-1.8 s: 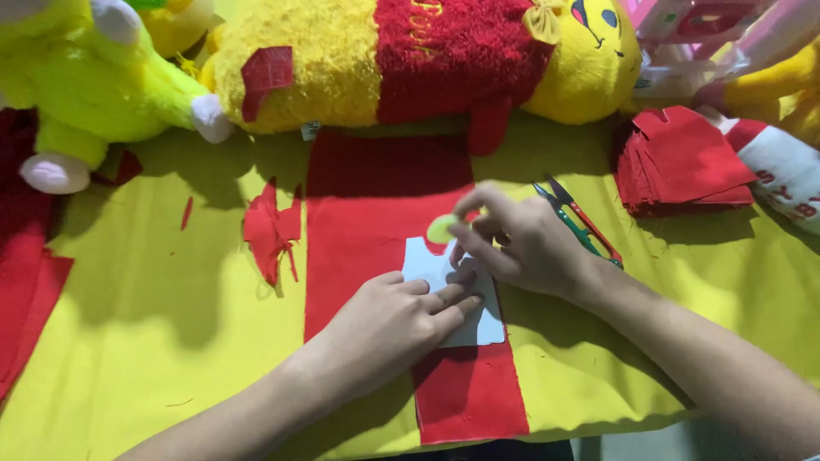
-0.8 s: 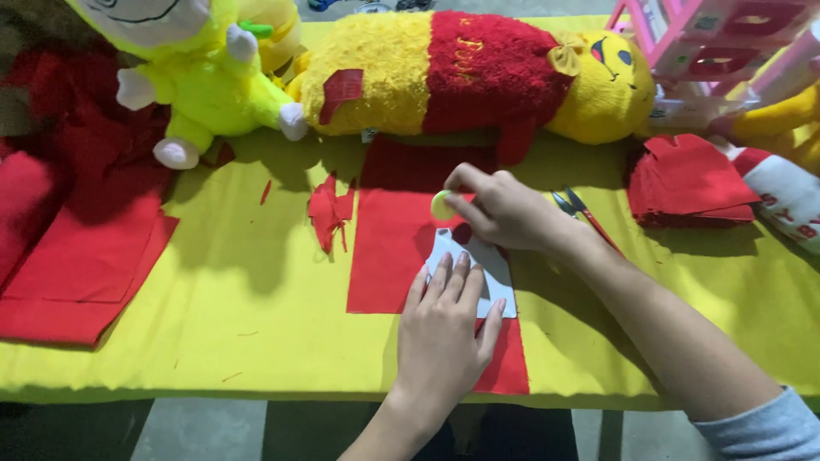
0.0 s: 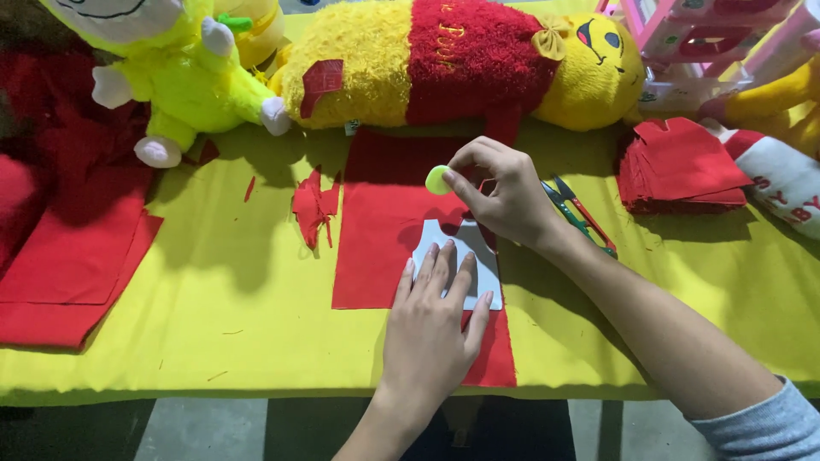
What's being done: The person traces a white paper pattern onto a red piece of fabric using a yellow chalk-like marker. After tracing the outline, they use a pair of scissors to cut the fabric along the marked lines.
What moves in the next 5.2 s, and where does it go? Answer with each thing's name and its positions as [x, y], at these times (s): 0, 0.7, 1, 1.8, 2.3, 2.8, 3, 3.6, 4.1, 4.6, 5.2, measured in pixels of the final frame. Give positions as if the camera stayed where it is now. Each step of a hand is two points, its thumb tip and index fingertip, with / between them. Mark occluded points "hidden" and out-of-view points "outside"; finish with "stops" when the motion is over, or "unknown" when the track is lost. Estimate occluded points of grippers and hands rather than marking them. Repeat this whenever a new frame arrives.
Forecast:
yellow tailor's chalk: [439, 181] [431, 206] [429, 207] [424, 216] [422, 215] [421, 219] [418, 221] [410, 227] [403, 232] [405, 250] hidden
left hand: [492, 300]/[472, 254] [490, 299]/[470, 256] [490, 298]/[471, 257] [488, 301]/[468, 258] [490, 301]/[467, 260] [492, 300]/[466, 266] [490, 301]/[465, 270] [487, 303]/[463, 296] [488, 300]/[466, 292] [486, 308]/[462, 298] [471, 324]/[476, 328]
right hand: [444, 174]/[449, 176] [434, 205]/[426, 199] [433, 206]/[424, 203] [429, 215]/[431, 206] [428, 211]/[413, 206] [425, 214]/[415, 215] [422, 215]/[416, 220] [413, 234]/[408, 239] [406, 220]/[397, 221] [405, 246]/[399, 244] [400, 271]/[399, 278]

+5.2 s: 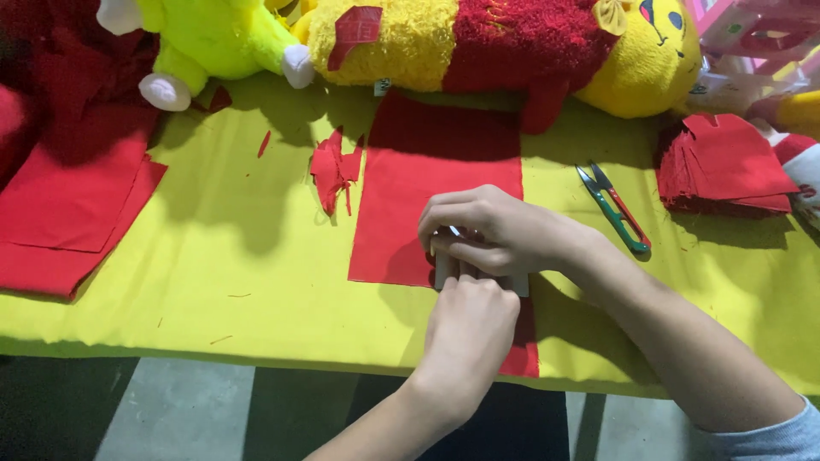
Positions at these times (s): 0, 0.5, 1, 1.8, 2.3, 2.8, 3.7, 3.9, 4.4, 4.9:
yellow tailor's chalk: hidden hidden [440, 212] [530, 163] [525, 163] [520, 169] [522, 170] [521, 170] [516, 170] [447, 247]
left hand: [487, 307]/[492, 311] [475, 308]/[492, 310] [498, 288]/[495, 236] [470, 249]/[492, 198] [463, 248]/[485, 223] [465, 258]/[481, 230] [461, 264]/[481, 234] [461, 265]/[483, 235] [461, 259]/[494, 213] [452, 246]/[473, 230]
right hand: [433, 244]/[429, 251] [422, 272]/[426, 277] [443, 203]/[432, 213] [542, 141]/[522, 142] [530, 140]/[515, 155] [522, 146]/[509, 158] [523, 147]/[511, 160] [522, 147]/[509, 161] [520, 148]/[508, 156] [452, 249]/[442, 244]

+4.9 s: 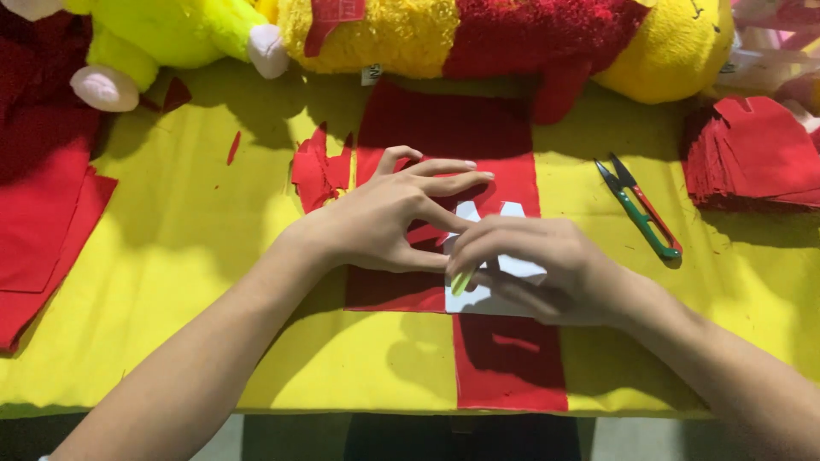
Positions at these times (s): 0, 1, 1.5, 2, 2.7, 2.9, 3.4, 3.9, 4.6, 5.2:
yellow tailor's chalk: [463, 279] [447, 305] [443, 307] [452, 303] [465, 297] [466, 296] [456, 318] [451, 317] [453, 330] [528, 188]
left hand: [462, 267]/[485, 246] [457, 261]/[471, 253] [456, 260]/[473, 250] [454, 261]/[480, 244] [457, 263]/[483, 244] [458, 261]/[482, 244] [457, 263]/[467, 252] [457, 260]/[456, 258] [455, 259]/[475, 247] [471, 291]/[493, 204]
right hand: [468, 281]/[457, 276] [455, 304]/[446, 299] [452, 305]/[441, 300] [450, 319]/[441, 318] [465, 294]/[458, 285] [460, 286]/[446, 277] [461, 294]/[454, 289] [453, 287]/[475, 284] [455, 295]/[484, 294] [535, 152]/[571, 183]

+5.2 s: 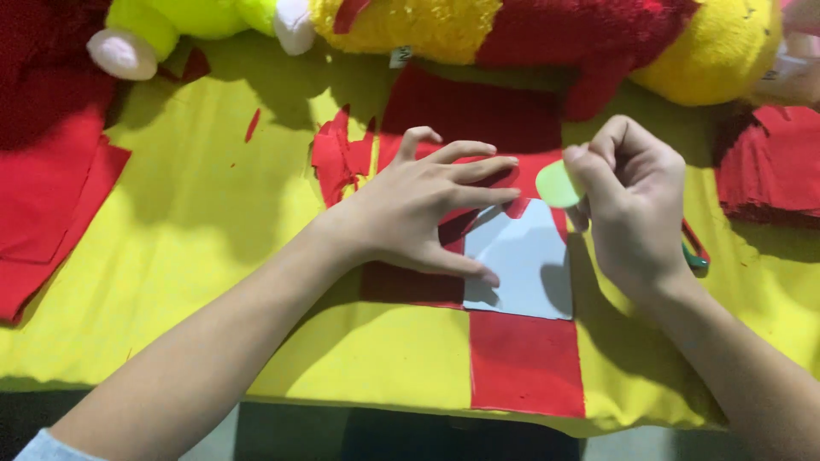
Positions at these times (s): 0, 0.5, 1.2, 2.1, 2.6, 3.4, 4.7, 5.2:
white paper pattern: [518, 262] [519, 259] [523, 257] [524, 207] [685, 130] outside [459, 145] [457, 165]
yellow tailor's chalk: [559, 184] [539, 162] [488, 140] [512, 160] [677, 120] outside hidden [539, 170]
left hand: [492, 287]/[518, 200] [473, 160]/[475, 139] [490, 148]/[493, 153] [512, 179]/[527, 158] [516, 203]/[524, 147] outside/[812, 149] [438, 119]/[456, 112] [464, 192]/[437, 127]
right hand: [569, 148]/[606, 182] [548, 149]/[544, 123] [522, 239]/[546, 187] [533, 183]/[545, 145] [693, 122]/[707, 80] outside [572, 113]/[559, 160] [512, 157]/[496, 138]

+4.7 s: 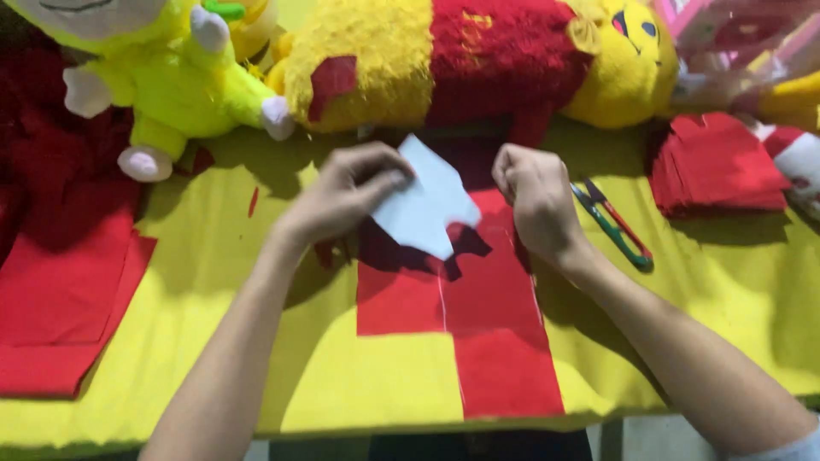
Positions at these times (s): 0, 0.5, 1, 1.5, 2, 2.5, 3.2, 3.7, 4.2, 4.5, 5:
white paper pattern: [423, 199] [427, 211] [397, 218] [395, 214] [396, 216] stops
yellow tailor's chalk: hidden [494, 207] [497, 202] [499, 198] [502, 193] [462, 199] [462, 194] [460, 194] [452, 197] [458, 202] [448, 214]
left hand: [404, 179]/[417, 173] [435, 233]/[407, 181] [407, 253]/[412, 190] [400, 243]/[424, 186] [402, 241]/[425, 192] [407, 242]/[428, 191] [409, 248]/[429, 191] stops
right hand: [508, 162]/[506, 199] [471, 199]/[456, 185] [467, 195]/[478, 178] [468, 193]/[469, 161] [471, 186]/[474, 158] [450, 203]/[436, 160] [448, 199]/[449, 187] [447, 198]/[446, 188] [448, 195]/[434, 181] [453, 196]/[441, 184] [444, 204]/[438, 199]

